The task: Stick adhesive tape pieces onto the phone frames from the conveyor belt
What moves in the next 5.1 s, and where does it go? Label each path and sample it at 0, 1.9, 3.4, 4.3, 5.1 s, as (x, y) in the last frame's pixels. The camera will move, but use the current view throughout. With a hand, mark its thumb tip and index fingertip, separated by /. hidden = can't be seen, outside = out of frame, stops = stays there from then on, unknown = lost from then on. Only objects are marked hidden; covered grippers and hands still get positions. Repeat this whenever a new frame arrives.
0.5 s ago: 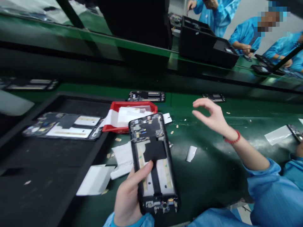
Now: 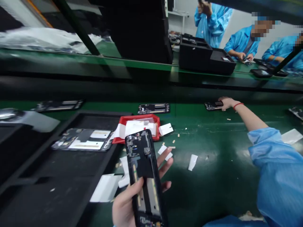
black phone frame: (145, 178) hidden (224, 189) (206, 142) (212, 114)
black phone frame: (215, 105) (199, 131) stops
right hand: (215, 106)/(215, 102) outside (214, 199)/(213, 205) (196, 163)/(186, 169) unknown

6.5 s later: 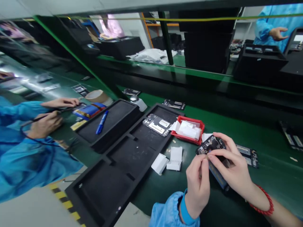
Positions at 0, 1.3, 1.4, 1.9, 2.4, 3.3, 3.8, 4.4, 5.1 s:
black phone frame: (215, 159) (207, 177) (208, 174) (211, 169) (211, 168) (211, 168) (214, 172) (258, 120) (272, 131)
black phone frame: (174, 105) (174, 105) (174, 105) (174, 105) (174, 105) (174, 105) (174, 105) (174, 105) (202, 110)
left hand: (204, 161)/(212, 161) (195, 160)/(190, 146) (198, 160)/(192, 145) (203, 163)/(196, 146) (205, 163)/(194, 147) (205, 160)/(193, 143) (202, 154)/(197, 139) (195, 150)/(190, 136) (196, 146)/(197, 142)
right hand: (211, 156)/(208, 158) (211, 134)/(208, 137) (218, 150)/(218, 152) (211, 164)/(212, 168) (210, 161)/(211, 166) (214, 163)/(214, 162) (217, 154)/(220, 152) (258, 111)/(259, 109) (205, 110)/(206, 107)

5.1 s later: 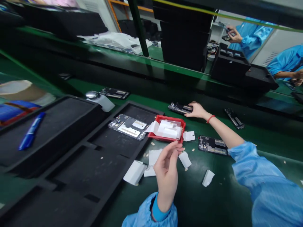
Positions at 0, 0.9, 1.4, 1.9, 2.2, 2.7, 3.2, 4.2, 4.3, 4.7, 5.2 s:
black phone frame: (181, 108) hidden hidden hidden hidden (183, 172) (187, 172) (187, 168) (187, 168) (189, 169) (188, 171)
left hand: (176, 148)/(177, 143) (193, 149)/(191, 149) unknown

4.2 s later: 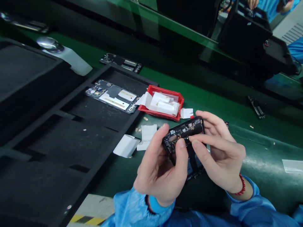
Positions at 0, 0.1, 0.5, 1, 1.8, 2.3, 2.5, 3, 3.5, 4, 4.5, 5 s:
black phone frame: (226, 125) (226, 125) (226, 125) (226, 125) (226, 125) (226, 122) (249, 125) (228, 144) (215, 133) (212, 143) (196, 169) (185, 155)
black phone frame: (187, 148) (186, 148) (189, 149) (188, 151) (237, 91) (259, 105) stops
left hand: (178, 138)/(164, 124) (178, 138)/(165, 123) (181, 138)/(169, 122) (180, 134)/(168, 118) (172, 130)/(158, 109) (185, 130)/(186, 123) (197, 132)/(192, 120) (192, 140)/(192, 141) (192, 142)/(199, 142) (190, 143)/(194, 143) (175, 141)/(173, 127) (171, 137)/(167, 123)
right hand: (193, 143)/(187, 143) (192, 143)/(187, 143) (194, 143)/(188, 144) (194, 141)/(186, 134) (233, 84)/(235, 80) (212, 133)/(209, 116) (212, 133)/(213, 113) (200, 135)/(201, 137) (197, 138)/(197, 137) (207, 134)/(208, 139) (171, 98)/(167, 102) (179, 99)/(179, 102)

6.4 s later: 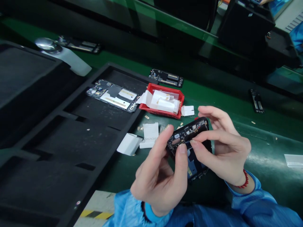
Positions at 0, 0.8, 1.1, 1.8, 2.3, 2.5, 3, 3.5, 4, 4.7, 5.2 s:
black phone frame: (190, 148) (193, 147) (193, 147) (193, 148) (166, 136) (166, 136) (177, 141) (194, 141) (196, 146) (198, 146) (199, 150)
small white tape backing sheet: (208, 151) (208, 151) (208, 151) (208, 151) (208, 151) (205, 150) (219, 150) (212, 149) (213, 151) stops
left hand: (182, 142)/(168, 127) (185, 139)/(171, 125) (183, 139)/(169, 123) (183, 134)/(172, 117) (170, 132)/(152, 109) (169, 136)/(169, 125) (183, 138)/(184, 136) (206, 145)/(206, 145) (205, 148)/(207, 148) (207, 148)/(208, 149) (208, 148)/(209, 148)
right hand: (191, 140)/(193, 147) (195, 142)/(194, 148) (195, 140)/(196, 145) (192, 133)/(200, 130) (209, 140)/(206, 131) (209, 146)/(206, 145) (216, 148)/(218, 153) (214, 151)/(210, 148) (217, 146)/(216, 150) (222, 150)/(215, 153) (222, 151)/(223, 156)

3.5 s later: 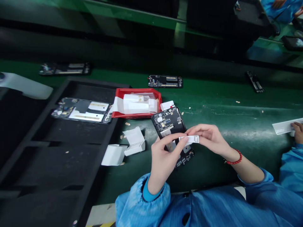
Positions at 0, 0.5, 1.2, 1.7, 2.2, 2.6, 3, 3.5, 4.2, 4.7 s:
black phone frame: (173, 136) (175, 139) (178, 139) (182, 143) (180, 142) (183, 143) (183, 145) (182, 137) (178, 133) (177, 136)
left hand: (186, 137)/(187, 136) (184, 139)/(187, 139) (188, 139)/(190, 139) (190, 138)/(192, 138) (188, 138)/(191, 139) (190, 136)/(192, 138) (180, 138)/(166, 116) (170, 142)/(185, 125) (174, 139)/(181, 119) (164, 146)/(167, 129)
right hand: (192, 141)/(190, 139) (194, 135)/(194, 138) (199, 137)/(195, 141) (200, 138)/(202, 143) (195, 137)/(194, 139) (197, 139)/(198, 142) (189, 145)/(194, 148) (180, 140)/(186, 144) (176, 146)/(183, 151) (180, 140)/(181, 141)

